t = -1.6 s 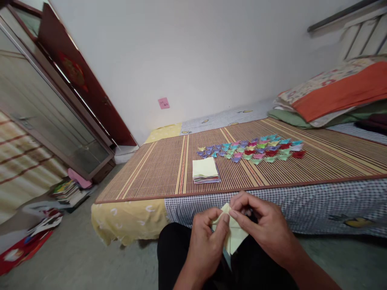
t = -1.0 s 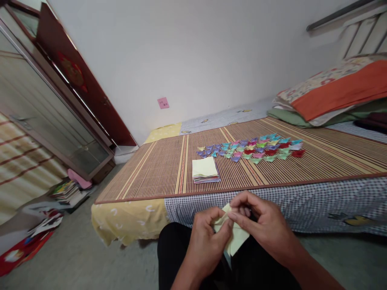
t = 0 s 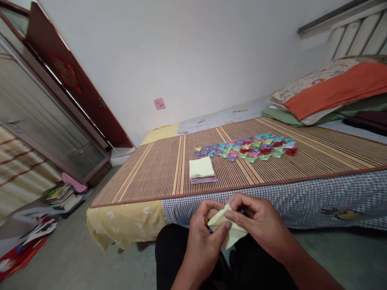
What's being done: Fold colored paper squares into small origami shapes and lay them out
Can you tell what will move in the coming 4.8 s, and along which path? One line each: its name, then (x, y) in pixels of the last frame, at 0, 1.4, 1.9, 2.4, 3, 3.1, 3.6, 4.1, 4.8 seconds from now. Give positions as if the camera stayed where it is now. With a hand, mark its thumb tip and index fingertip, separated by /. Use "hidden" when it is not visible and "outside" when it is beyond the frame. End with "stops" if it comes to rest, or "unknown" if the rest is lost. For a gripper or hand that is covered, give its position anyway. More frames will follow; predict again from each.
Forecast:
pale yellow folded origami paper: (228, 226) (227, 226) (224, 232) (224, 235) (221, 240) (221, 240) (214, 225) (209, 221) (218, 226)
left hand: (230, 220)/(223, 212) (217, 219)/(215, 218) (233, 224)/(216, 227) (235, 226)/(219, 235) (230, 226)/(219, 239) (228, 226)/(218, 238) (214, 214)/(212, 223) (210, 211)/(209, 219) (224, 220)/(218, 232)
right hand: (225, 210)/(233, 219) (225, 206)/(234, 217) (221, 211)/(229, 222) (221, 215)/(229, 224) (217, 217)/(224, 223) (218, 213)/(223, 217) (213, 218)/(225, 229) (219, 212)/(221, 226) (218, 206)/(220, 217)

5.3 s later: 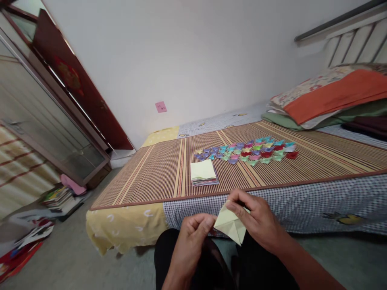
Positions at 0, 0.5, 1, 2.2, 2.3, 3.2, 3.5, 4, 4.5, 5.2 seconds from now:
pale yellow folded origami paper: (231, 223) (219, 219) (221, 222) (226, 232) (226, 232) (228, 232) (222, 226) (226, 226) (234, 225) (220, 201)
left hand: (220, 218)/(226, 230) (223, 213)/(223, 215) (224, 213)/(218, 230) (222, 215)/(230, 228) (222, 215)/(230, 229) (228, 220)/(226, 236) (218, 213)/(219, 223) (220, 215)/(214, 223) (231, 222)/(222, 231) (225, 210)/(220, 204)
right hand: (224, 202)/(229, 214) (222, 210)/(230, 219) (225, 208)/(219, 211) (226, 213)/(231, 220) (226, 213)/(232, 220) (224, 215)/(223, 216) (220, 219)/(230, 230) (225, 212)/(233, 222) (225, 219)/(231, 224) (223, 207)/(220, 209)

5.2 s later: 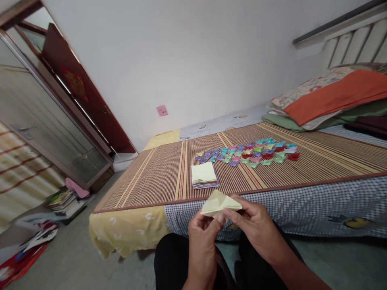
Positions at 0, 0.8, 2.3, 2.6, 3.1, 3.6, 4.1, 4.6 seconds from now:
pale yellow folded origami paper: (220, 204) (217, 211) (211, 209) (211, 210) (211, 214) (213, 214) (216, 219) (217, 222)
left hand: (224, 212)/(219, 206) (220, 214)/(217, 215) (214, 215)/(216, 223) (213, 212)/(213, 223) (213, 213)/(208, 224) (216, 213)/(213, 222) (216, 215)/(211, 225) (217, 216)/(213, 228)
right hand: (222, 209)/(219, 211) (224, 209)/(224, 214) (222, 210)/(227, 221) (221, 212)/(230, 223) (221, 213)/(231, 225) (221, 210)/(226, 217) (221, 211)/(222, 211) (221, 212)/(225, 219)

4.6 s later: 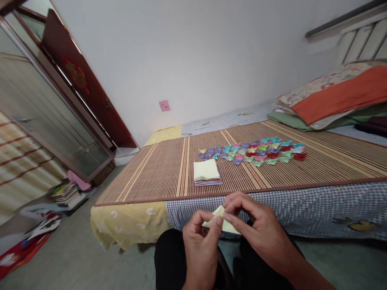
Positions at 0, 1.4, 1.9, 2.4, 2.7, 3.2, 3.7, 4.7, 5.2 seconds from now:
pale yellow folded origami paper: (222, 221) (227, 228) (223, 226) (223, 224) (223, 221) (220, 220) (216, 212) (213, 213) (220, 218)
left hand: (221, 215)/(216, 226) (225, 220)/(216, 231) (223, 219)/(213, 227) (218, 216)/(208, 224) (228, 226)/(218, 220) (225, 220)/(217, 232) (216, 210)/(216, 217) (218, 210)/(215, 224) (229, 218)/(221, 231)
right hand: (226, 212)/(230, 219) (223, 213)/(228, 222) (221, 211)/(228, 221) (222, 210)/(228, 218) (221, 207)/(227, 215) (220, 211)/(219, 206) (216, 216)/(224, 220) (221, 211)/(219, 215) (219, 204)/(225, 217)

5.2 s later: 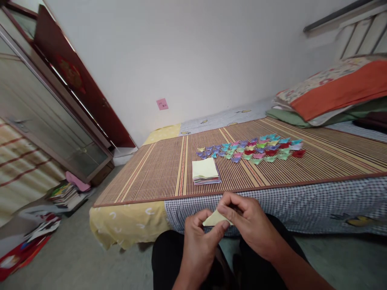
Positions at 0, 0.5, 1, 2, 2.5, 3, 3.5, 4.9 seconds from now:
pale yellow folded origami paper: (218, 218) (224, 217) (214, 217) (224, 219) (227, 217) (226, 218) (219, 216) (220, 222)
left hand: (227, 218)/(219, 231) (219, 218)/(226, 235) (225, 219)/(219, 232) (228, 221)/(225, 235) (227, 222)/(224, 218) (224, 218)/(223, 221) (224, 216)/(229, 220) (216, 219)/(220, 206)
right hand: (216, 205)/(223, 217) (221, 201)/(227, 213) (217, 213)/(222, 219) (221, 212)/(227, 221) (224, 208)/(227, 212) (227, 207)/(227, 216) (219, 209)/(220, 202) (227, 215)/(220, 217)

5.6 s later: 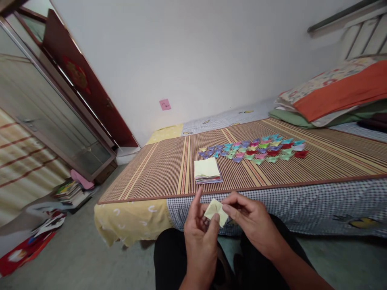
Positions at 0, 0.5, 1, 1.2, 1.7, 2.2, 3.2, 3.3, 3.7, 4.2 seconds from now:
pale yellow folded origami paper: (216, 213) (219, 215) (228, 221) (222, 214) (217, 213) (221, 221) (220, 221) (222, 222) (216, 216) (212, 211)
left hand: (219, 211)/(203, 190) (223, 211)/(226, 223) (234, 216)/(236, 224) (222, 211)/(227, 216) (213, 206)/(216, 212) (218, 208)/(220, 221) (222, 216)/(225, 227) (224, 217)/(226, 229) (217, 210)/(216, 215) (212, 206)/(210, 211)
right hand: (222, 204)/(222, 211) (220, 206)/(220, 213) (222, 202)/(227, 213) (225, 202)/(225, 209) (226, 206)/(227, 215) (220, 209)/(221, 213) (223, 212)/(222, 215) (223, 211)/(224, 217) (221, 211)/(227, 220) (218, 213)/(225, 222)

